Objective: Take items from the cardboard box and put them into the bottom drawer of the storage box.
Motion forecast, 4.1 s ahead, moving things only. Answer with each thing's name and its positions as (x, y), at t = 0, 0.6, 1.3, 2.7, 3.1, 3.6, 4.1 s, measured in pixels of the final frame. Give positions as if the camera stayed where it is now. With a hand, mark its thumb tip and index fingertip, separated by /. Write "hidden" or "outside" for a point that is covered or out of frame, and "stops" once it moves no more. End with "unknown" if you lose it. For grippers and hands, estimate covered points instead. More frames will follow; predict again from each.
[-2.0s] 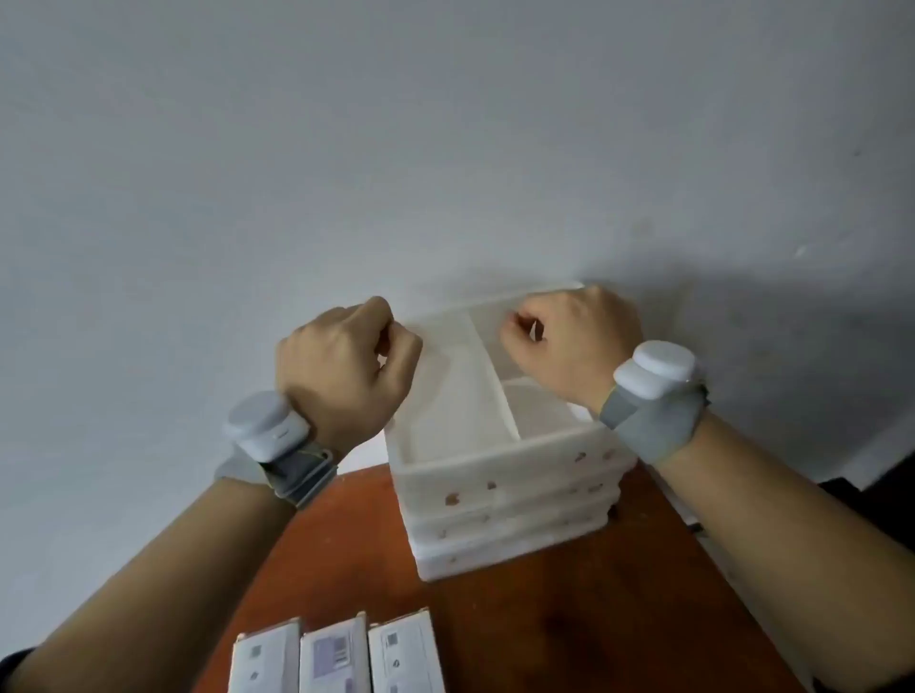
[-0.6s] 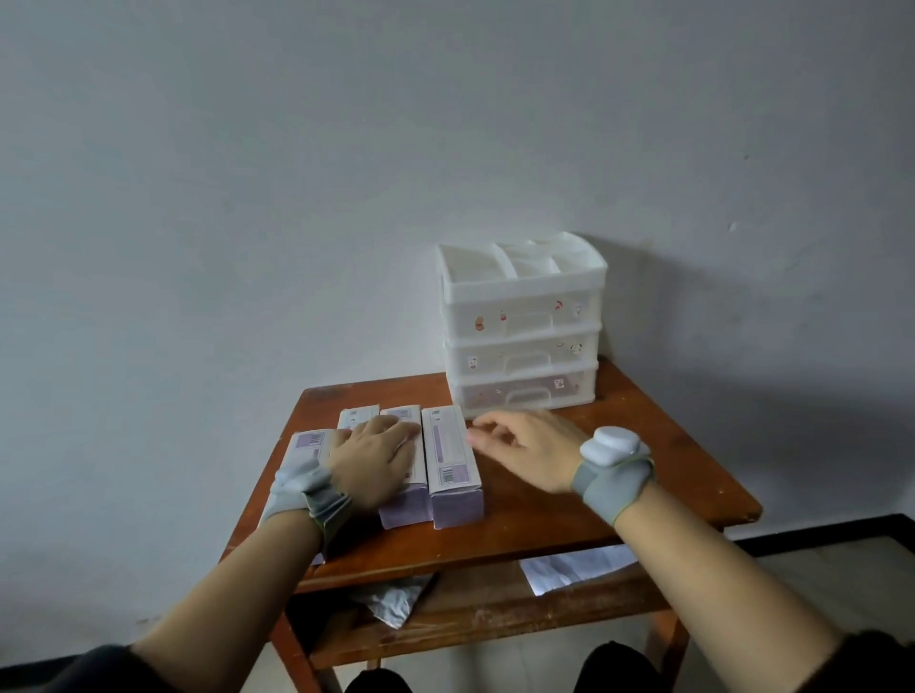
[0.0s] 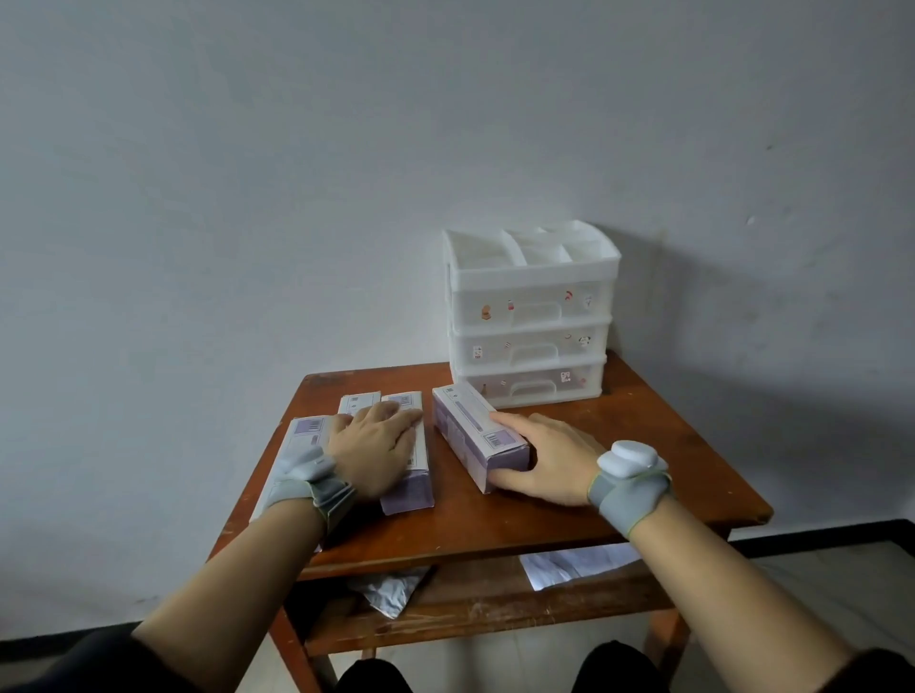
purple and white cardboard box: (479, 434) (543, 398) (510, 417) (468, 421) (465, 421) (460, 418) (467, 422)
translucent plastic drawer with stickers: (532, 384) (532, 384) (532, 384) (546, 378) (582, 355) stops
left hand: (415, 420)/(422, 404) (471, 376)/(448, 366) (480, 391)/(475, 403) (423, 395)/(445, 396) (421, 399)/(443, 402) (418, 402)/(436, 406) (421, 394)/(427, 406)
right hand: (483, 473)/(491, 405) (579, 439)/(590, 386) (595, 438)/(597, 403) (551, 426)/(543, 417) (551, 407)/(536, 401) (522, 420)/(519, 394) (533, 417)/(513, 411)

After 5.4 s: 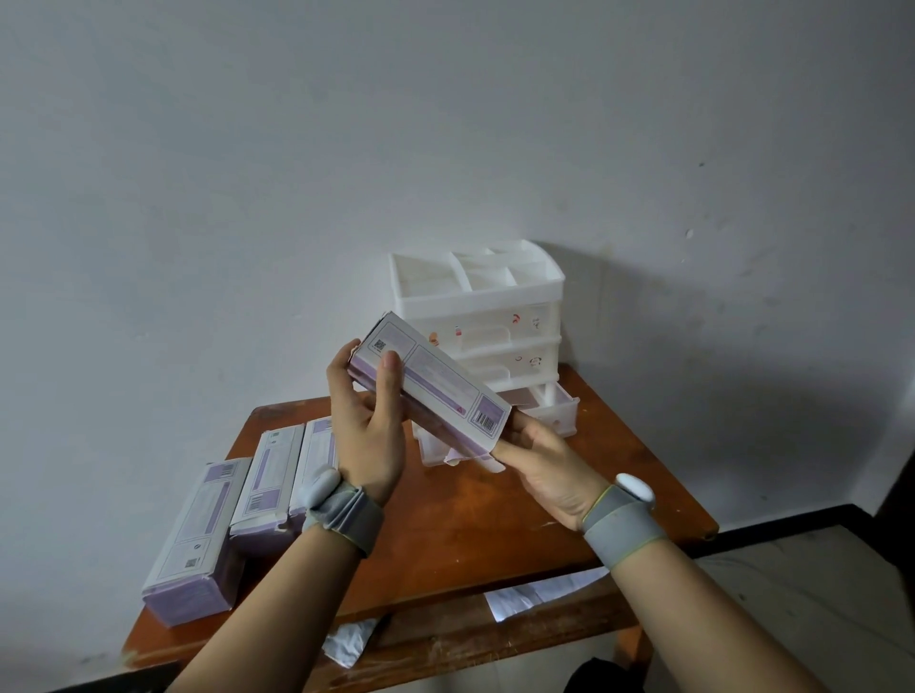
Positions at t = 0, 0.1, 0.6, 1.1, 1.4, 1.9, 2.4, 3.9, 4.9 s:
purple and white cardboard box: (429, 389) (427, 383) (340, 359) (306, 371) (317, 367) (331, 401) stops
purple and white cardboard box: (313, 460) (313, 460) (313, 460) (313, 460) (313, 460) (313, 460) (313, 460) (321, 475) (346, 403)
translucent plastic drawer with stickers: (526, 414) (526, 414) (526, 414) (526, 414) (526, 414) (526, 414) (477, 387) (457, 452) (457, 452)
white pack of plastic bags: hidden hidden (481, 392) (490, 394) (487, 396) (486, 401) (486, 413) (454, 425) (454, 425)
left hand: (390, 358)/(367, 343) (386, 348)/(360, 335) (279, 336)/(265, 345) (255, 367)/(237, 376) (279, 362)/(269, 384) (428, 397)/(437, 397) (466, 426)/(443, 445) (345, 429)/(319, 433) (346, 403)/(353, 396)
right hand: (475, 436)/(468, 410) (480, 434)/(471, 408) (527, 405)/(520, 383) (537, 389)/(528, 380) (534, 392)/(529, 394) (532, 393)/(542, 390) (535, 413)/(539, 401) (494, 396)/(491, 394) (483, 413)/(474, 408)

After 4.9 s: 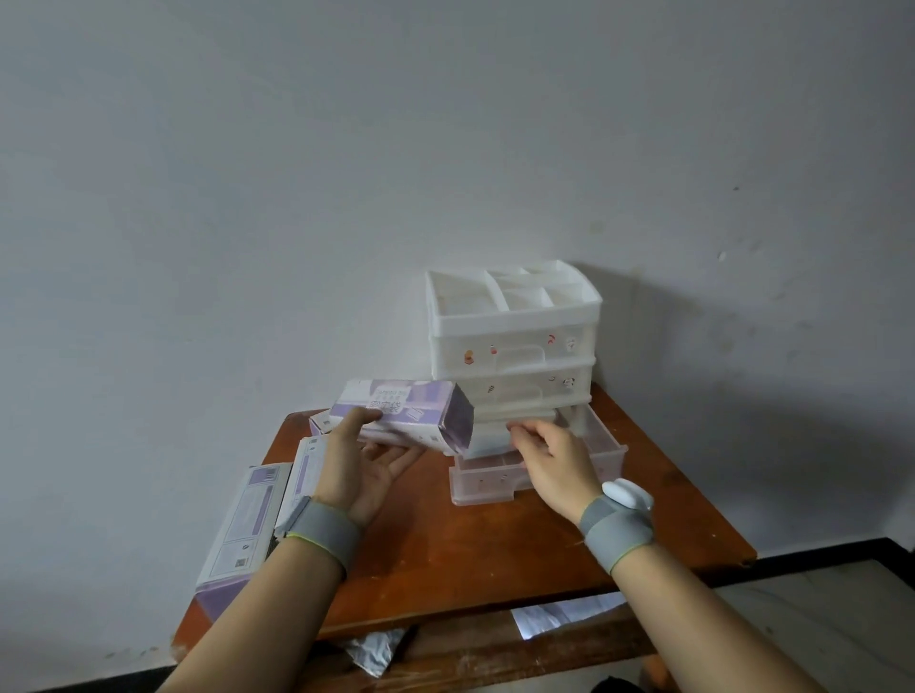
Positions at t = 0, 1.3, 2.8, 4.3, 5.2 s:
purple and white cardboard box: (402, 414) (435, 434) (420, 423) (363, 416) (371, 408)
clear roll of plastic bags: hidden (455, 420) (495, 430) (554, 397) (510, 437)
left hand: (387, 413)/(391, 407) (403, 420)/(421, 436) (405, 401)/(393, 413) (360, 391)/(290, 371) (459, 447)/(457, 436)
right hand: (518, 428)/(508, 423) (522, 422)/(479, 384) (486, 442)/(488, 432) (587, 391)/(593, 375) (536, 433)/(551, 429)

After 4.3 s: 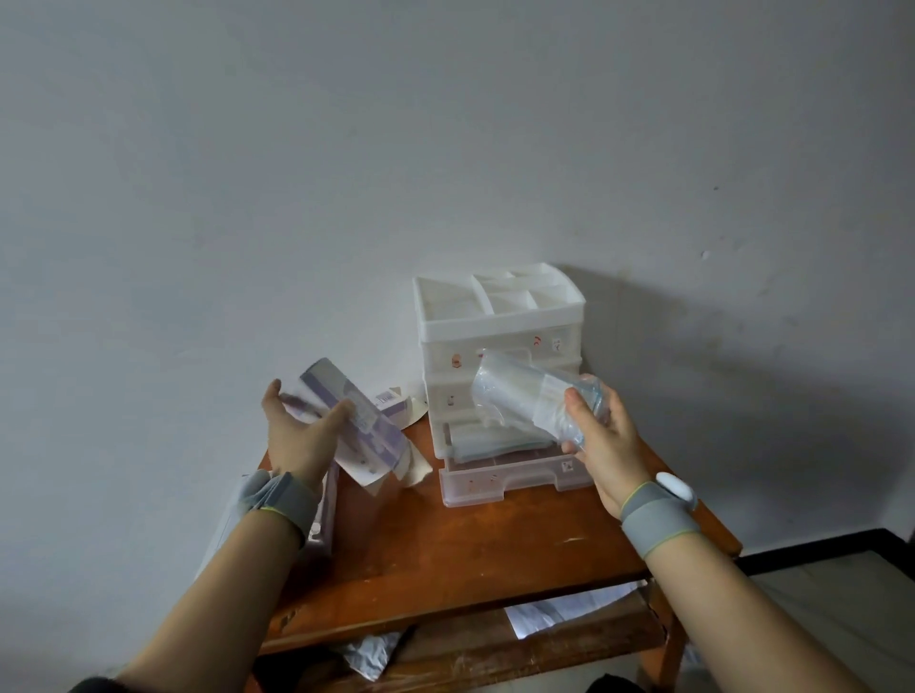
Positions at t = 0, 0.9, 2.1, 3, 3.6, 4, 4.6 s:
translucent plastic drawer with stickers: (515, 469) (515, 469) (515, 439) (504, 410) (500, 420) stops
clear roll of plastic bags: (536, 399) (498, 439) (503, 422) (503, 422) (494, 419) (498, 418) hidden
left hand: (348, 399)/(279, 381) (448, 450)/(447, 440) (483, 477)/(453, 423) (475, 439)/(426, 405) (472, 442)/(428, 412) (471, 439)/(427, 412) (460, 425)/(434, 410)
right hand: (570, 392)/(577, 376) (524, 434)/(540, 431) (553, 458)/(549, 425) (540, 424)/(540, 381) (529, 440)/(519, 412) (546, 422)/(560, 405) (534, 415)/(573, 392)

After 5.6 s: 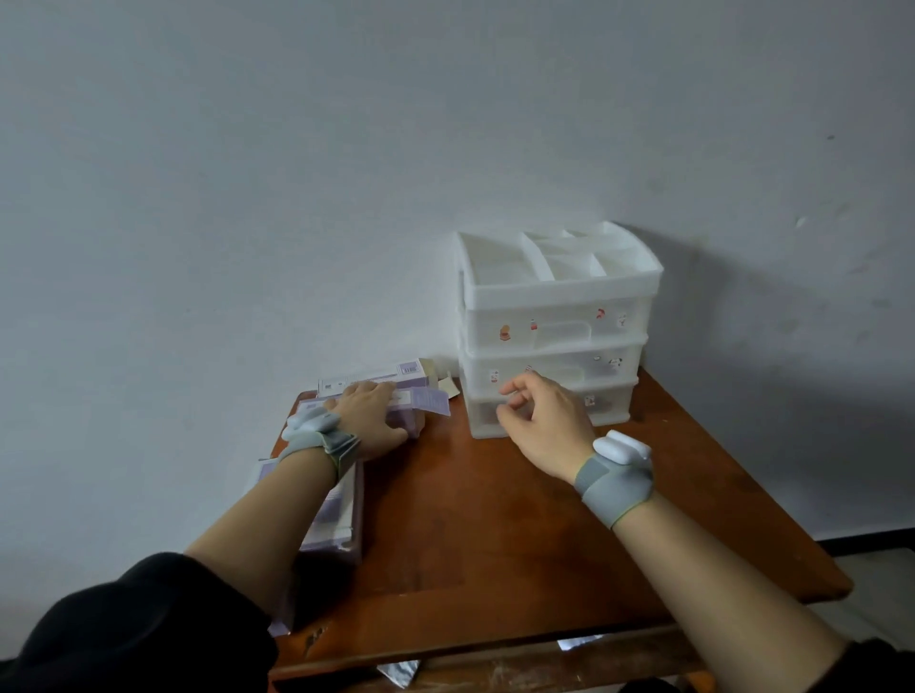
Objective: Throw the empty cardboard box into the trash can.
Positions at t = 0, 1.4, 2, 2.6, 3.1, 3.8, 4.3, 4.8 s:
purple and white cardboard box: (372, 377) (373, 386) (55, 505) outside outside outside hidden hidden
purple and white cardboard box: (375, 410) (237, 349) outside outside outside outside hidden hidden
left hand: (412, 427)/(395, 383) (275, 355)/(219, 328) outside outside outside outside (305, 436)/(327, 455) (503, 399)/(465, 376)
right hand: (502, 407)/(501, 395) (392, 405)/(418, 384) (145, 480)/(194, 428) outside outside outside (465, 426)/(465, 448) (606, 405)/(652, 367)

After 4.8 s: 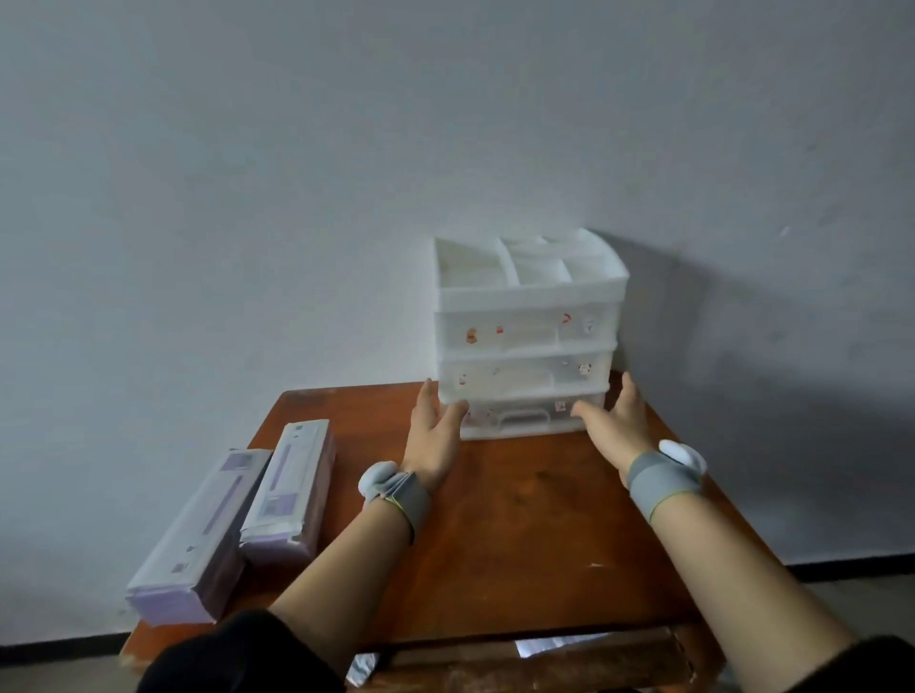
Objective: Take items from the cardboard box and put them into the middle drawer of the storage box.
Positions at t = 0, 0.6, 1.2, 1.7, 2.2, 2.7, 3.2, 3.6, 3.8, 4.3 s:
purple and white cardboard box: (290, 489) (290, 489) (290, 489) (349, 496) (374, 457) (386, 457) (393, 457) stops
left hand: (468, 398)/(436, 376) (476, 404)/(441, 382) (411, 420)/(385, 389) (376, 460)/(341, 416) (344, 407)/(329, 415) (342, 415)/(339, 440) (356, 423)/(349, 444) (354, 422)/(352, 443) (356, 423)/(360, 445) (362, 423)/(358, 440)
right hand: (573, 407)/(623, 372) (571, 417)/(604, 379) (580, 437)/(611, 424) (487, 482)/(491, 461) (488, 478)/(482, 463) (441, 494)/(458, 440) (489, 471)/(463, 458) (450, 486)/(445, 475) (447, 491)/(450, 435) (441, 501)/(458, 448)

